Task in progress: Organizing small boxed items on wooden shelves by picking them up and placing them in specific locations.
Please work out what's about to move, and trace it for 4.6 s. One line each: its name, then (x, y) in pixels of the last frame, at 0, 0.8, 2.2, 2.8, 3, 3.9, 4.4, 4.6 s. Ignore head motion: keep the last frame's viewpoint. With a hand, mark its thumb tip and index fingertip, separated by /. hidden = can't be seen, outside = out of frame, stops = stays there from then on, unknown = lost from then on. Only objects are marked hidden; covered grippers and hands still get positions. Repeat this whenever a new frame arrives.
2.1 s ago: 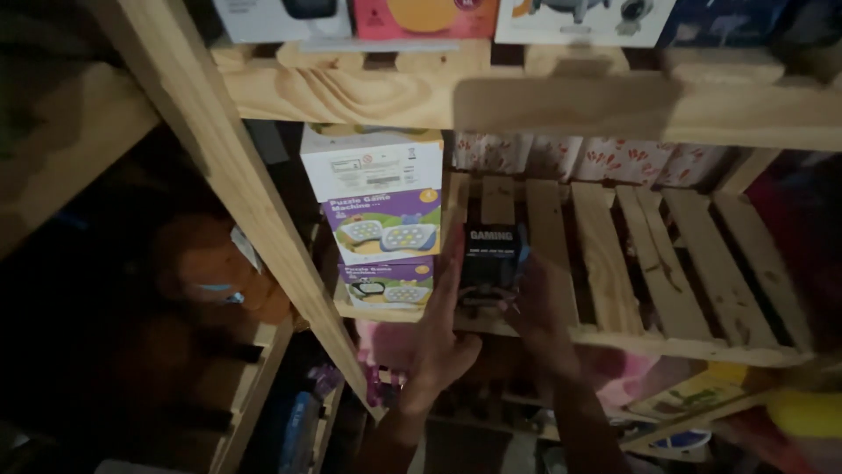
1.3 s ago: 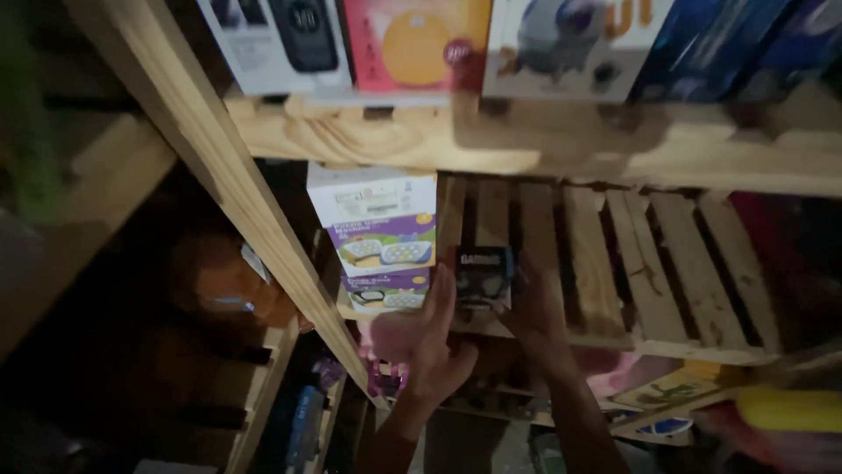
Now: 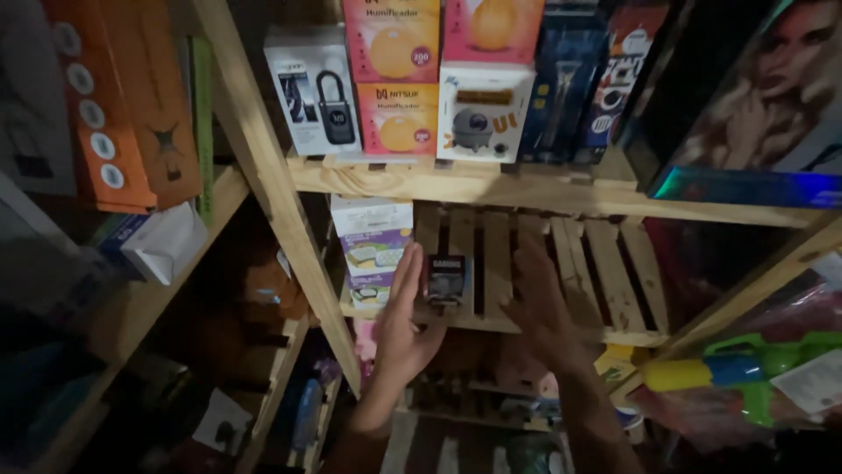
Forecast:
left hand: (438, 314)/(417, 244) (513, 361)/(527, 281) outside outside outside outside outside outside
right hand: (509, 300)/(530, 237) (605, 387)/(680, 335) unknown

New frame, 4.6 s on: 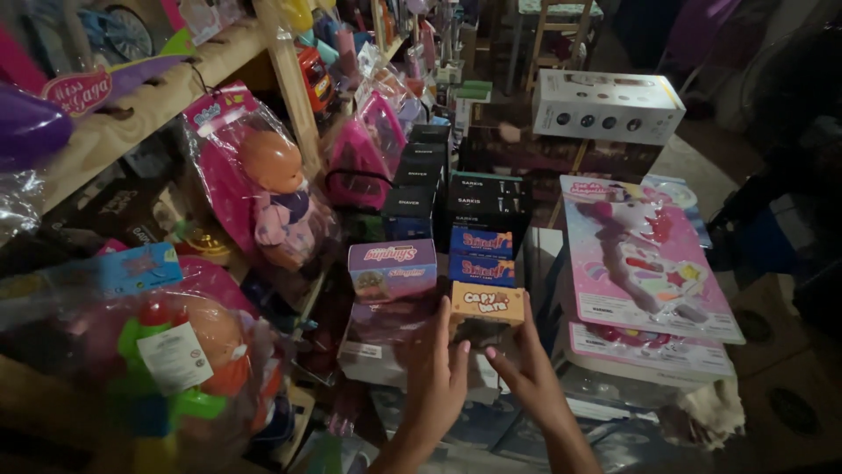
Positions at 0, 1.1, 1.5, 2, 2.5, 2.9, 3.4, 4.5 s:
orange Capybara game box: (485, 317) (521, 307) (531, 350) (507, 434) outside outside outside hidden
left hand: (468, 344)/(446, 301) (479, 375)/(466, 314) (509, 442)/(475, 368) outside outside unknown
right hand: (490, 351)/(527, 292) (550, 346)/(560, 283) (583, 396)/(577, 313) outside/(549, 400) outside outside outside unknown

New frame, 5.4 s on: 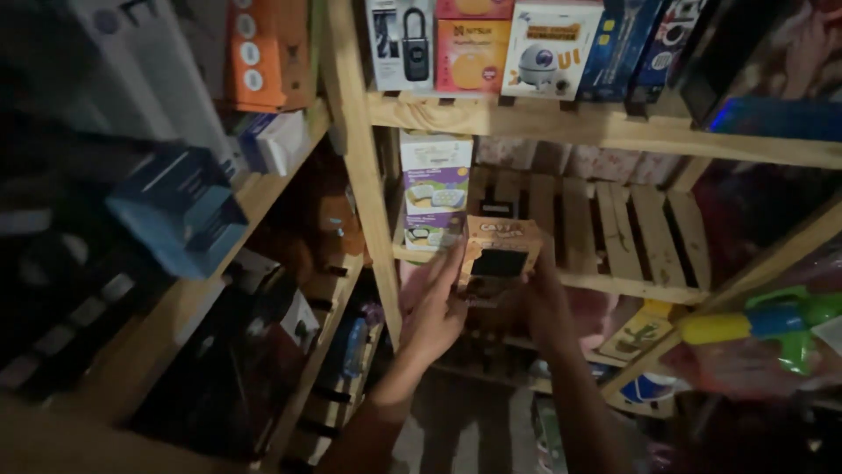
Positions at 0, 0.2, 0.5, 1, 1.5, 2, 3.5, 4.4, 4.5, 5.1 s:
orange Capybara game box: (499, 258) (507, 248) (512, 232) (501, 236) (494, 230) (496, 220) (490, 227) (490, 227) (490, 227) hidden
left hand: (454, 303)/(460, 236) (475, 287)/(474, 224) (483, 278)/(484, 221) (481, 264)/(474, 217) (477, 264)/(470, 218) (486, 254)/(482, 218) (498, 244)/(487, 196) (837, 382)/outside outside outside
right hand: (516, 276)/(536, 230) (522, 266)/(541, 229) (527, 232)/(530, 208) (520, 253)/(531, 228) (514, 241)/(515, 222) (515, 219)/(510, 211) (641, 259)/(597, 233) outside outside outside

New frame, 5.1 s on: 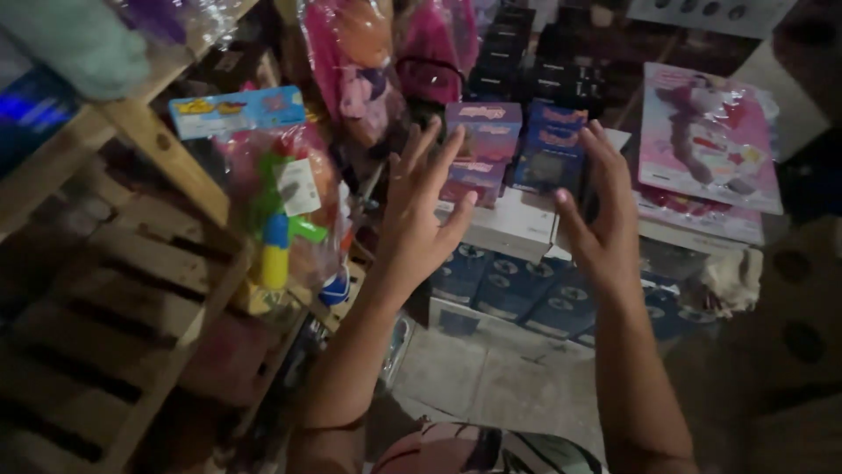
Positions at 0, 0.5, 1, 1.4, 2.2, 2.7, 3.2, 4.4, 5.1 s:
blue Stitch game box: (549, 161) (549, 161) (549, 161) (549, 161) (569, 137) (595, 114) (632, 119) (390, 334) outside
left hand: (475, 190)/(462, 128) (542, 169)/(540, 117) (562, 165)/(546, 127) (564, 172)/(537, 135) (564, 164)/(541, 126) (570, 155)/(567, 91) (625, 175)/(609, 102) (430, 447)/(352, 412) outside
right hand: (553, 188)/(579, 128) (605, 172)/(649, 121) (590, 171)/(628, 125) (576, 165)/(605, 132) (585, 155)/(612, 118) (619, 143)/(649, 94) (663, 136)/(692, 69) (432, 315)/(416, 250) (309, 473)/(266, 424)

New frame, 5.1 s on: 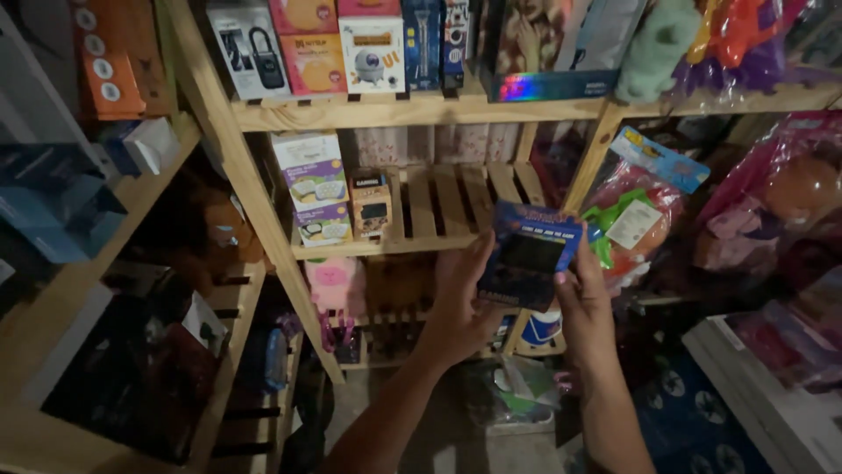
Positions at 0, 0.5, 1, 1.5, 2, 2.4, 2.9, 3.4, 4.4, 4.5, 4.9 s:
blue Stitch game box: (529, 257) (525, 227) (493, 205) (419, 214) (378, 208) (372, 177) (365, 164) stops
left hand: (498, 303)/(492, 230) (499, 272)/(490, 203) (489, 259)/(466, 194) (413, 250)/(391, 198) (366, 230)/(349, 187) (362, 199)/(342, 156) (363, 194)/(339, 152) (365, 190)/(341, 153) (356, 184)/(334, 153) (359, 179)/(329, 150) (348, 193)/(317, 150)
right hand: (556, 273)/(582, 226) (550, 240)/(568, 193) (510, 215)/(519, 173) (461, 190)/(445, 187) (404, 208)/(407, 192) (391, 187)/(398, 164) (382, 175)/(384, 150) (377, 173)/(382, 148) (387, 176)/(397, 149) (390, 181)/(397, 153) (395, 192)/(398, 160)

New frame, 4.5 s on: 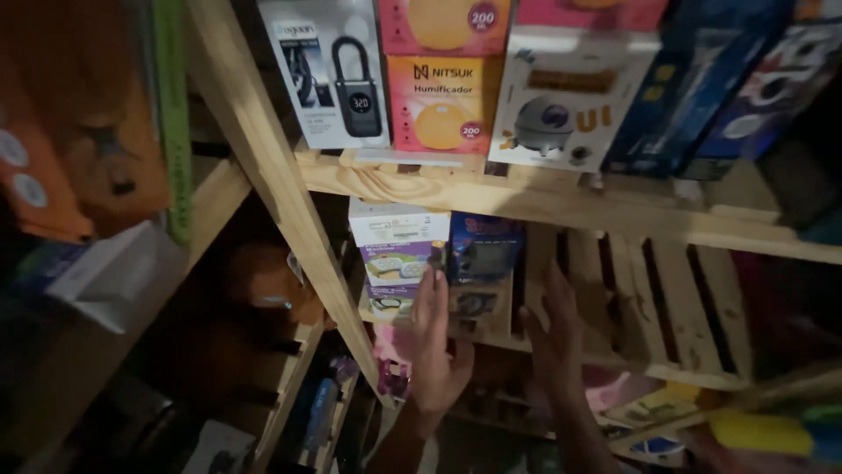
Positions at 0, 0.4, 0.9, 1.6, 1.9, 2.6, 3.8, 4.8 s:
left hand: (477, 328)/(437, 270) (455, 374)/(415, 307) (469, 414)/(423, 350) outside/(609, 434) outside outside unknown
right hand: (525, 307)/(549, 264) (538, 370)/(561, 318) (549, 410)/(572, 356) outside/(748, 441) outside outside unknown

